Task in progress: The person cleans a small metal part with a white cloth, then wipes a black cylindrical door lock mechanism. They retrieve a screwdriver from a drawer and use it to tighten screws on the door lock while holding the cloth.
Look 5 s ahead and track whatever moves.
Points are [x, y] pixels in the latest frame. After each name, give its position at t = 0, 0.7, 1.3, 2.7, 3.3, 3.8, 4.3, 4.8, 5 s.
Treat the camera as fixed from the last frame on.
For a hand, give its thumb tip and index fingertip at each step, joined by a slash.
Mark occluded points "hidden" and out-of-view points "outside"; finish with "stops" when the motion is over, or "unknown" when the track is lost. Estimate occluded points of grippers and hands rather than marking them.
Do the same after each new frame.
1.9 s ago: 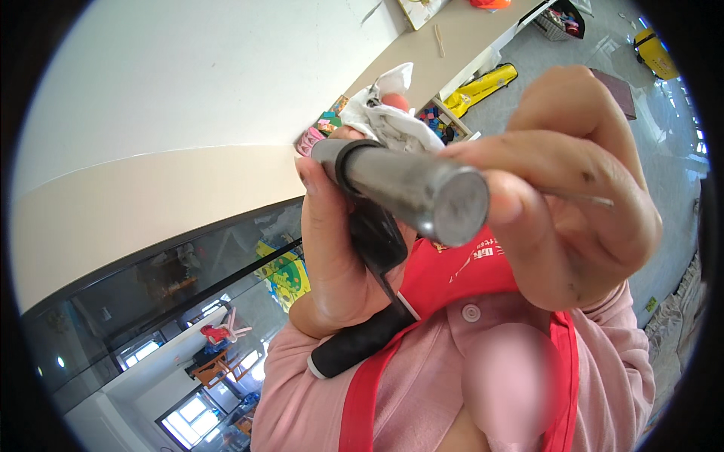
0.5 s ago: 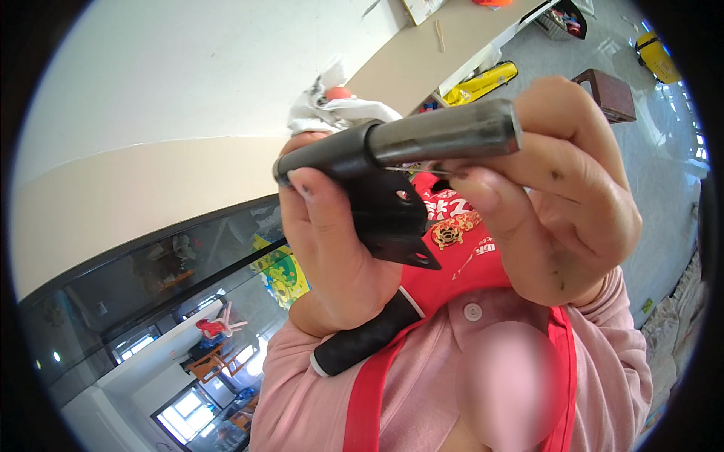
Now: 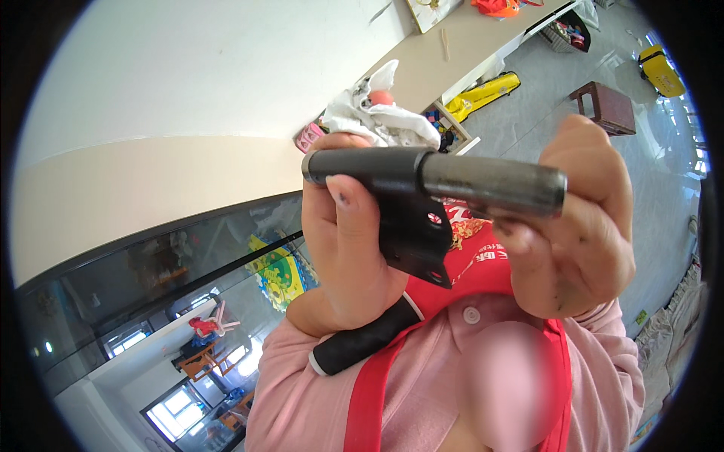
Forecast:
black hinge with steel pin: [416, 192] [389, 297] [417, 299] [444, 240] [460, 227] [304, 148] [233, 212] [229, 220] [224, 223]
crumpled white cloth: [373, 116] [408, 182] [420, 183] [420, 140] [454, 136] [325, 122] [209, 190] [216, 203] [212, 204]
thin metal needle: [472, 192] [513, 206] [520, 193] [521, 221] [558, 175] [463, 203] [336, 263] [309, 249] [304, 248]
spool of black thread: [364, 337] [366, 338] [377, 339] [394, 322] [393, 318] [347, 309] [270, 294] [253, 268] [243, 264]
left hand: [301, 180]/[351, 135] [265, 227]/[357, 178] [289, 294]/[368, 213] [377, 234]/[392, 156] [380, 194]/[411, 152] [252, 165]/[283, 109] [191, 240]/[203, 203] [200, 237]/[207, 209] [196, 239]/[202, 210]
right hand: [509, 232]/[512, 193] [508, 228]/[490, 200] [520, 208]/[519, 175] [551, 226]/[513, 211] [578, 186]/[531, 195] [461, 207]/[447, 220] [333, 266]/[332, 281] [309, 245]/[311, 255] [305, 237]/[306, 246]

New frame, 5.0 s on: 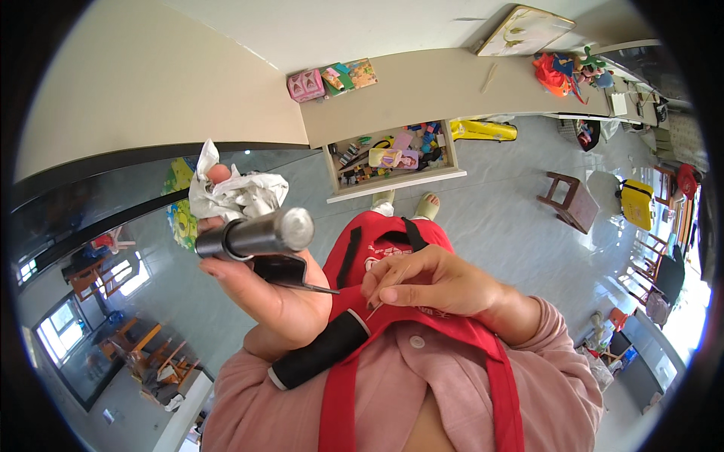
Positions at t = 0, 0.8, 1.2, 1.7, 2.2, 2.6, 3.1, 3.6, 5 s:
black hinge with steel pin: [258, 243] [284, 212] [283, 219] [180, 168] [243, 295] [214, 410] [201, 439] [189, 435] [199, 448]
crumpled white cloth: [235, 190] [215, 170] [205, 174] [179, 149] [213, 281] [196, 405] [198, 440] [183, 430] [195, 445]
spool of black thread: [319, 350] [295, 362] [307, 352] [360, 233] [407, 140] hidden hidden hidden hidden
left hand: [191, 262]/[206, 193] [185, 242]/[220, 157] [191, 237]/[233, 166] [145, 196]/[164, 165] [215, 309]/[216, 293] [209, 420]/[208, 405] [202, 444]/[205, 440] [192, 437]/[185, 433] [198, 447]/[200, 448]
right hand: [385, 297]/[374, 302] [375, 314]/[373, 313] [366, 328]/[360, 308] [397, 226]/[395, 198] [421, 144]/[427, 142] [280, 235]/[281, 229] [196, 427]/[186, 426] [177, 428]/[173, 429] [195, 446]/[198, 447]

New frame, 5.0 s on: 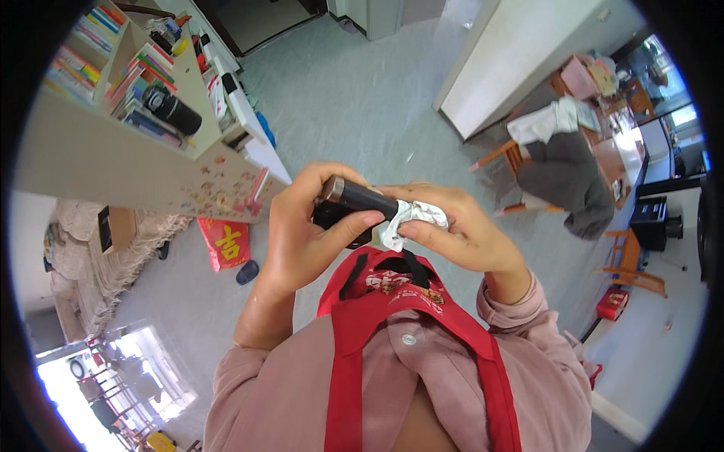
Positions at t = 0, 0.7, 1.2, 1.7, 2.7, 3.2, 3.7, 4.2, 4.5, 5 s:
black hinge with steel pin: [360, 206] outside outside outside [183, 15] [180, 19] stops
crumpled white cloth: [412, 220] outside outside outside outside outside outside stops
left hand: [373, 212]/[356, 181] outside outside outside [183, 18]/[184, 21] [178, 24]/[176, 28] [178, 24]/[175, 27] [186, 34]/[179, 37] [181, 44]/[173, 47] [186, 29]/[178, 31]
right hand: [401, 245]/[385, 195] outside outside outside outside outside outside outside stops

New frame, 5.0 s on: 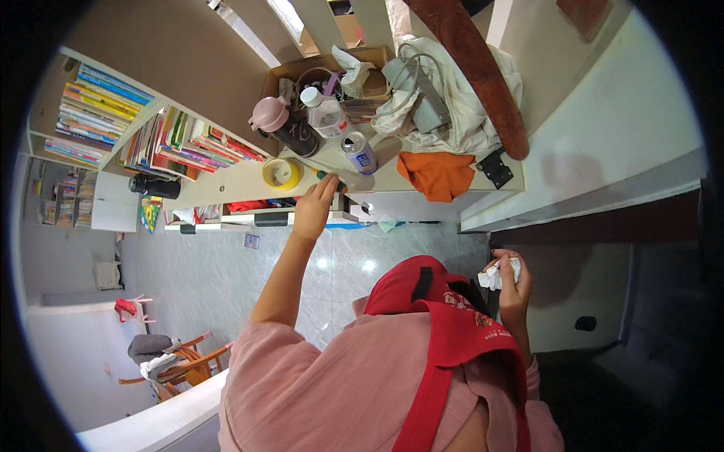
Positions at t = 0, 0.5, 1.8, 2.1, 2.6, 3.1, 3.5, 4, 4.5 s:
crumpled white cloth: [498, 273] [578, 308] outside outside hidden hidden hidden hidden hidden
green and yellow screwdriver: [325, 176] [545, 291] outside outside outside outside outside outside outside
left hand: [329, 196]/[335, 178] [532, 284]/[542, 273] outside outside unknown
right hand: [508, 257]/[497, 255] [581, 303]/[595, 293] outside outside outside outside outside outside outside

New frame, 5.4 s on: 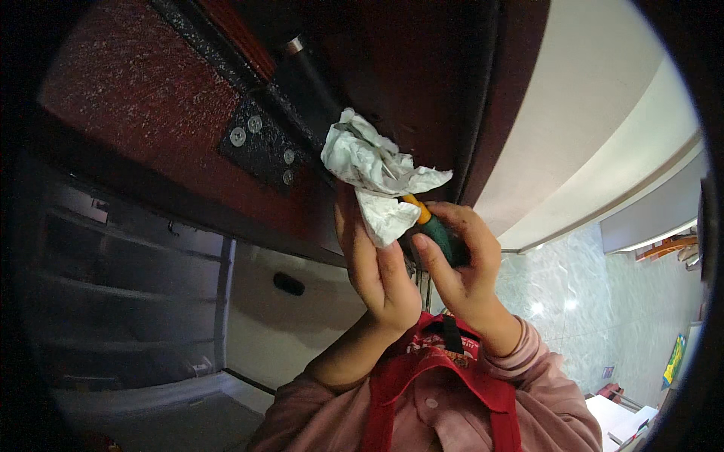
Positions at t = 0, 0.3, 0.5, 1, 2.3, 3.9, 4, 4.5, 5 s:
crumpled white cloth: [376, 175] [380, 175] [386, 169] [383, 161] [363, 159] [358, 163] [358, 162] [362, 168] [368, 156]
green and yellow screwdriver: [423, 218] [424, 218] [425, 218] [427, 219] [407, 194] hidden hidden hidden [397, 206]
left hand: [378, 242]/[351, 191] [407, 242]/[364, 189] [419, 237]/[366, 182] [420, 221]/[370, 171] [388, 215]/[356, 173] [384, 216]/[356, 177] [384, 216]/[356, 177] [409, 244]/[366, 190] [409, 222]/[373, 165]
right hand: [418, 241]/[433, 211] [390, 226]/[401, 200] [382, 221]/[391, 198] [403, 220]/[413, 189] [382, 204]/[396, 175] [372, 203]/[381, 177] [370, 202]/[380, 177] [364, 201]/[371, 182] [388, 217]/[403, 195]

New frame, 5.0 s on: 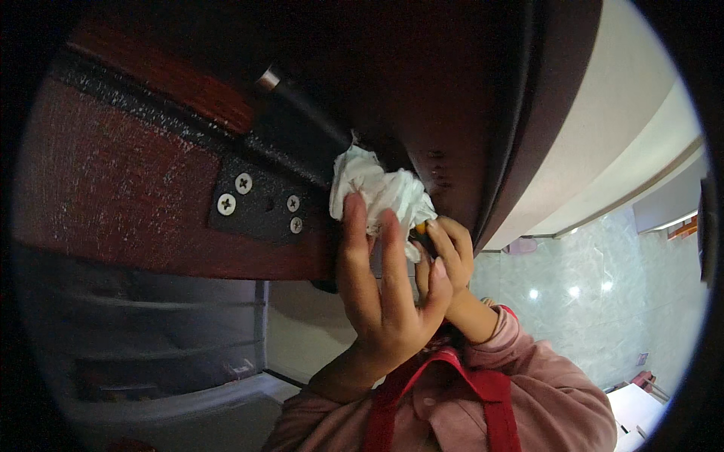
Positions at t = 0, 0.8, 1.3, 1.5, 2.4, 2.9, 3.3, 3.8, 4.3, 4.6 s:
crumpled white cloth: [379, 194] [374, 202] [377, 201] [377, 198] [382, 211] [386, 211] [384, 223] [389, 210] [381, 208] [378, 201]
green and yellow screwdriver: [421, 229] [417, 240] [409, 248] [407, 248] hidden hidden hidden [422, 242] [417, 237] [414, 234]
left hand: [430, 261]/[384, 209] [419, 277]/[365, 228] [427, 276]/[366, 221] [431, 271]/[370, 216] [348, 302]/[352, 303] [343, 301]/[337, 295] [329, 317]/[321, 310] [376, 312]/[369, 305] [392, 254]/[365, 217] [404, 256]/[374, 211]
right hand: [413, 239]/[425, 220] [402, 237]/[413, 217] [381, 228]/[391, 215] [381, 229]/[393, 216] [395, 225]/[415, 197] [388, 226]/[410, 203] [386, 235]/[412, 214] [392, 236]/[415, 211] [388, 236]/[409, 207] [390, 234]/[410, 214]

